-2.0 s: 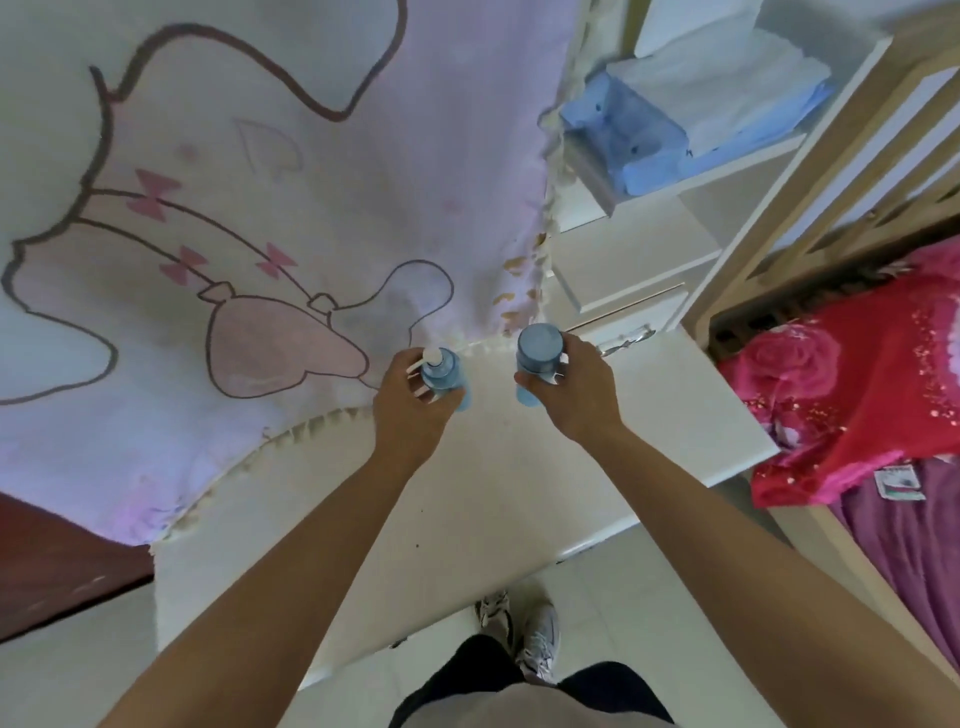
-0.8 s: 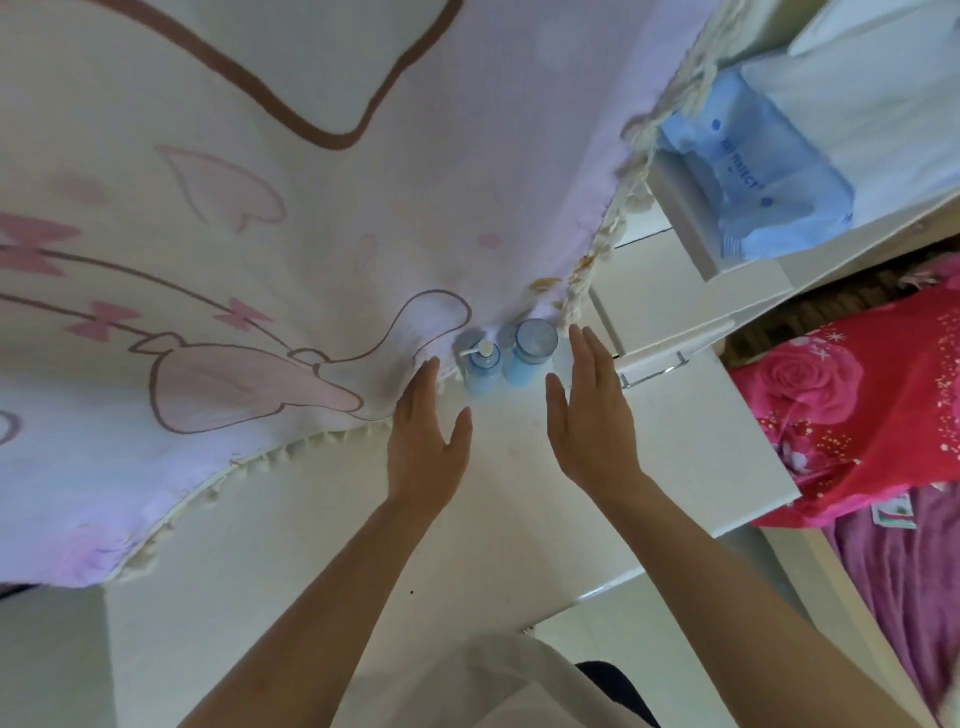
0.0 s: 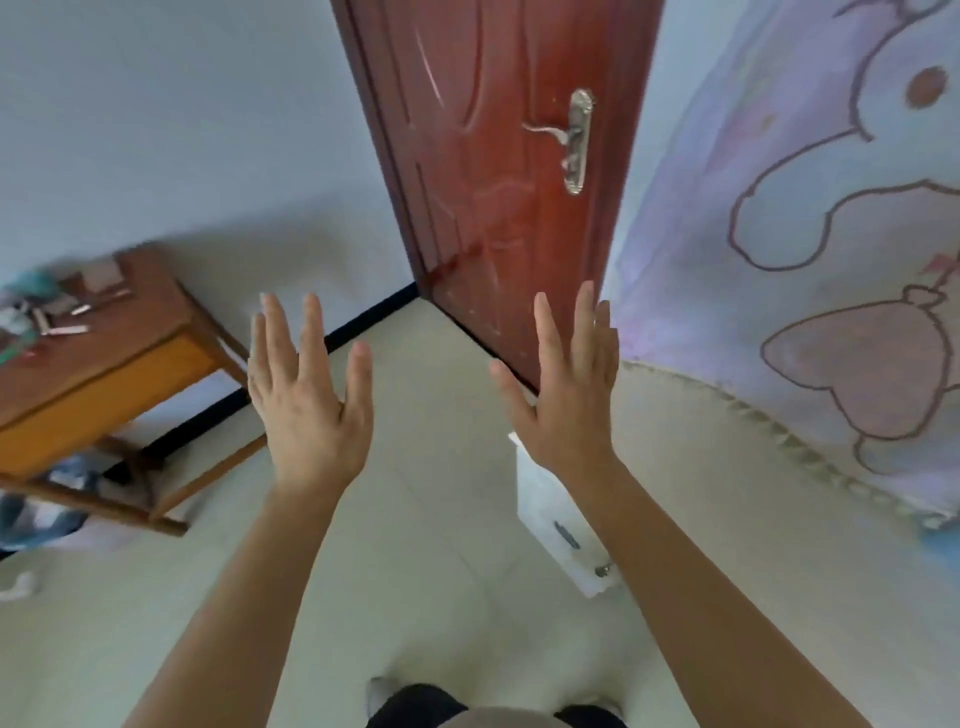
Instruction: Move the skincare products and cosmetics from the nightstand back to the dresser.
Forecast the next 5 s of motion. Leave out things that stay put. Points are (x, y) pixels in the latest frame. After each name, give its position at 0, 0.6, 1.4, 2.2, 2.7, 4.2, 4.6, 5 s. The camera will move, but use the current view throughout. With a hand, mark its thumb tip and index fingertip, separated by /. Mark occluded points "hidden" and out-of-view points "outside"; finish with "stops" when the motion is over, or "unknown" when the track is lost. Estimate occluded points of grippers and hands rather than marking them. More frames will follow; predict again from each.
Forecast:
round pink jar: hidden outside outside outside outside (94, 299) (399, 387) (764, 435)
round teal jar: (33, 285) (33, 285) (33, 285) (33, 285) (24, 282) (169, 429) (472, 569) (925, 706)
left hand: (358, 347)/(312, 300) outside outside outside outside (94, 339)/(115, 262) (389, 433)/(432, 345) (761, 492)/(802, 406)
right hand: (498, 359)/(544, 296) outside outside outside/(21, 261) (1, 288)/(26, 267) (140, 417)/(166, 417) (429, 539)/(502, 575) (848, 641)/outside

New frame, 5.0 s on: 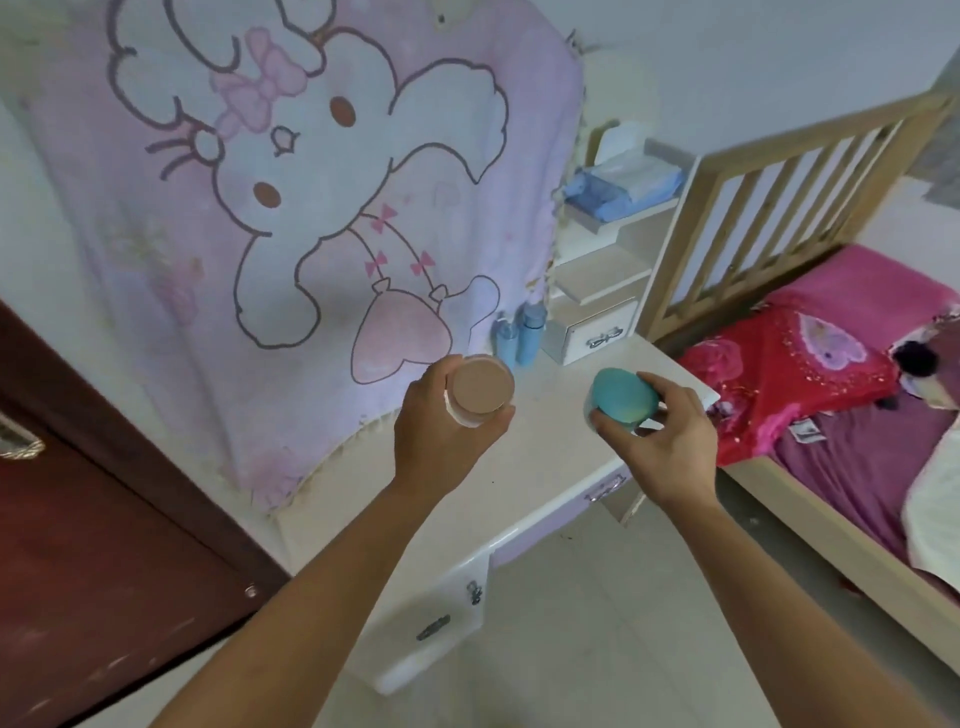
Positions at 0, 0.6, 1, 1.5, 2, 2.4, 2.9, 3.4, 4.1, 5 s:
round pink jar: (478, 390) (469, 396) (459, 397) (445, 392) stops
round teal jar: (622, 398) (532, 372) (506, 384) (483, 367) stops
left hand: (515, 411)/(467, 362) (494, 395)/(459, 385) (482, 393)/(447, 388) (464, 390)/(430, 387) (414, 393)/(376, 377) (280, 609)/(179, 640) unknown
right hand: (596, 412)/(638, 375) (525, 380)/(535, 359) (501, 390)/(509, 371) (488, 392)/(501, 366) (464, 356)/(461, 323) (330, 493)/(292, 426) unknown

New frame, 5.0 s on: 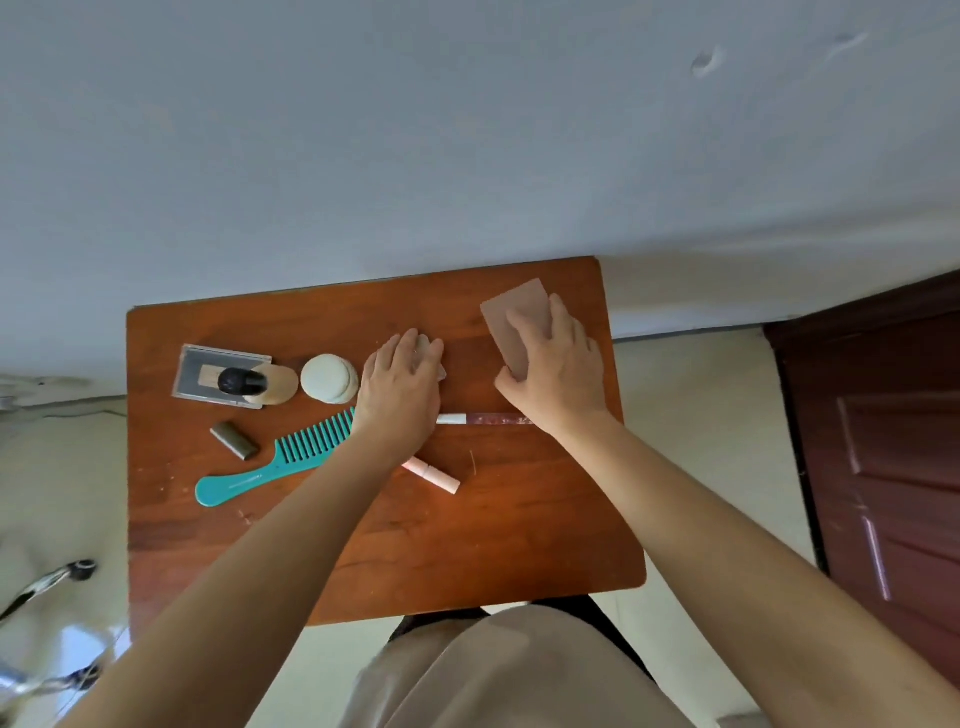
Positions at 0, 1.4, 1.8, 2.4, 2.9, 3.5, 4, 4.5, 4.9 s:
small square blush compact: (427, 365) hidden hidden hidden outside outside outside outside hidden
rectangular pinkish-brown palette: (521, 324) outside hidden hidden outside outside outside outside outside
left hand: (436, 380)/(434, 335) outside unknown
right hand: (501, 371)/(518, 313) outside unknown

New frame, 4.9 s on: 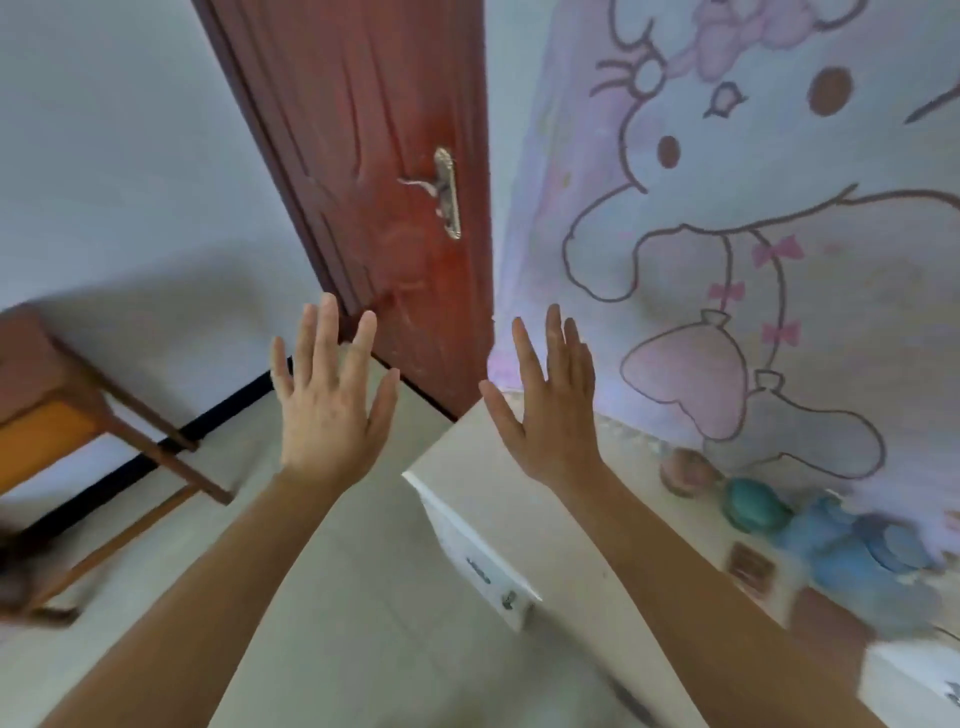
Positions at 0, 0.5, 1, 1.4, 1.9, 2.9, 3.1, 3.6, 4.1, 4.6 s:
small round red pot: hidden outside outside outside outside outside outside outside outside (159, 424)
red lip gloss with silver cap: hidden outside outside outside outside outside outside outside (47, 348) (312, 534)
left hand: (389, 371)/(365, 318) outside outside outside outside outside outside outside outside (189, 437)/(189, 422)
right hand: (490, 381)/(519, 321) outside outside outside outside outside outside outside outside/(12, 329) (257, 542)/(298, 528)

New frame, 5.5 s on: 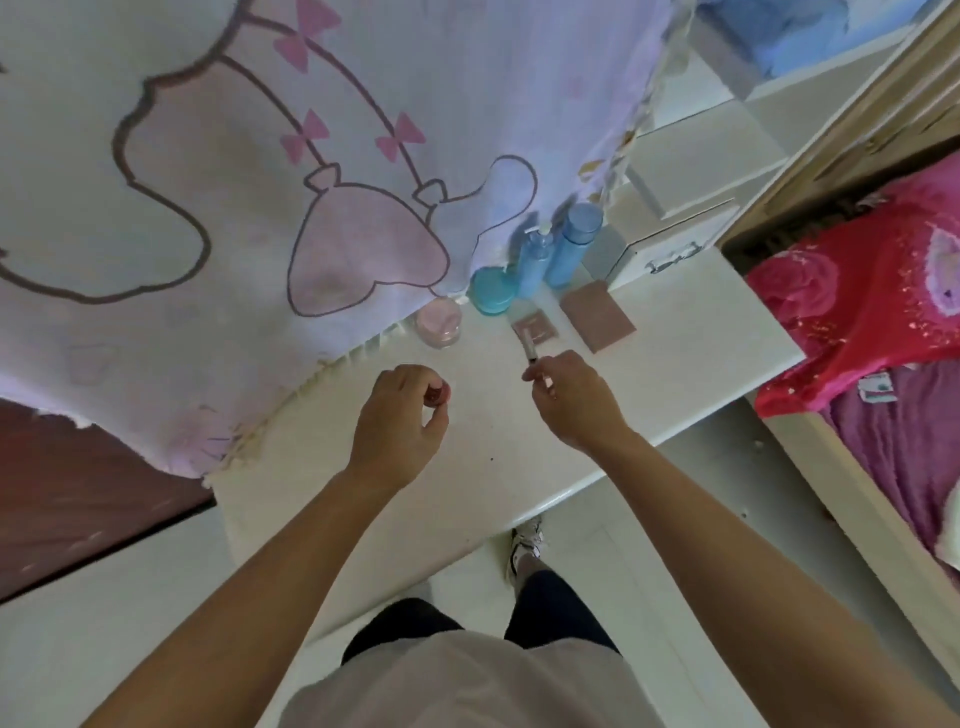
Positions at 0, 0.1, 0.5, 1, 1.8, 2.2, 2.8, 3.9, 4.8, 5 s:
small round red pot: (437, 393) (435, 385) (468, 369) stops
red lip gloss with silver cap: (533, 359) (521, 351) (507, 342) hidden hidden hidden hidden hidden hidden (505, 358)
left hand: (442, 409)/(437, 393) (442, 397)/(438, 382) (469, 381)/(470, 368) (426, 342)/(404, 316) unknown
right hand: (539, 380)/(526, 376) (527, 366)/(512, 364) (518, 366)/(502, 350) (502, 328)/(491, 306) unknown

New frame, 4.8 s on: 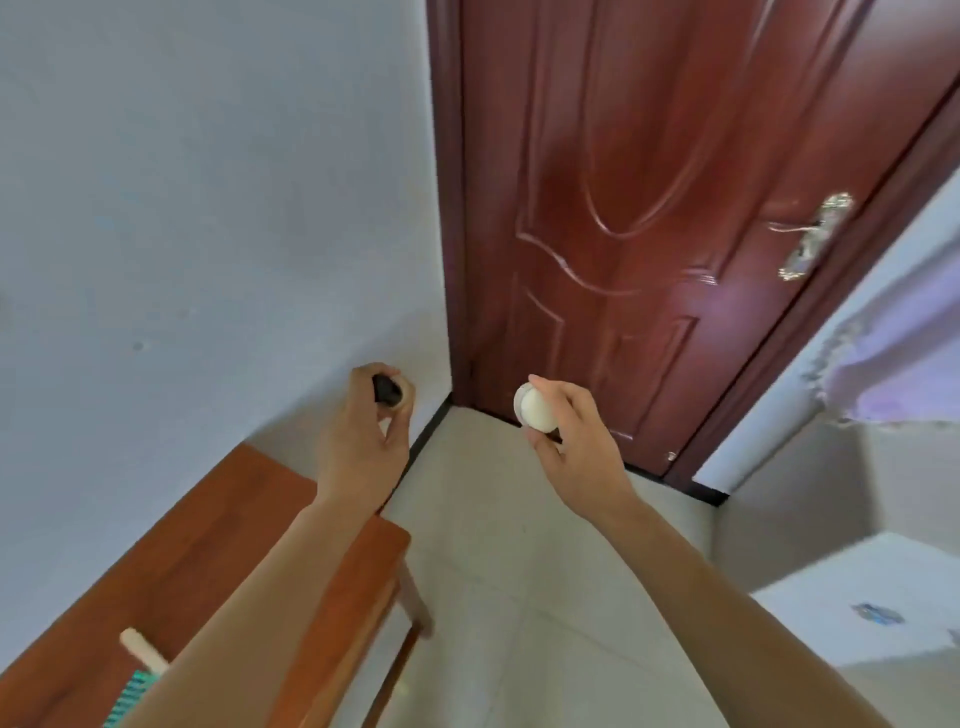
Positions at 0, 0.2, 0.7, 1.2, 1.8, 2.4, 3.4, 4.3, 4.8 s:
foundation bottle with black cap: (390, 392) (682, 377) outside outside outside outside outside hidden hidden
small white cream jar: (535, 407) (793, 427) outside outside outside outside outside hidden hidden
left hand: (412, 398)/(399, 379) (659, 388)/(660, 361) outside outside outside outside (903, 317)/(859, 293) outside outside
right hand: (535, 430)/(535, 380) (764, 449)/(786, 396) outside outside outside outside outside (634, 615)/(597, 517) (356, 681)/(309, 594)

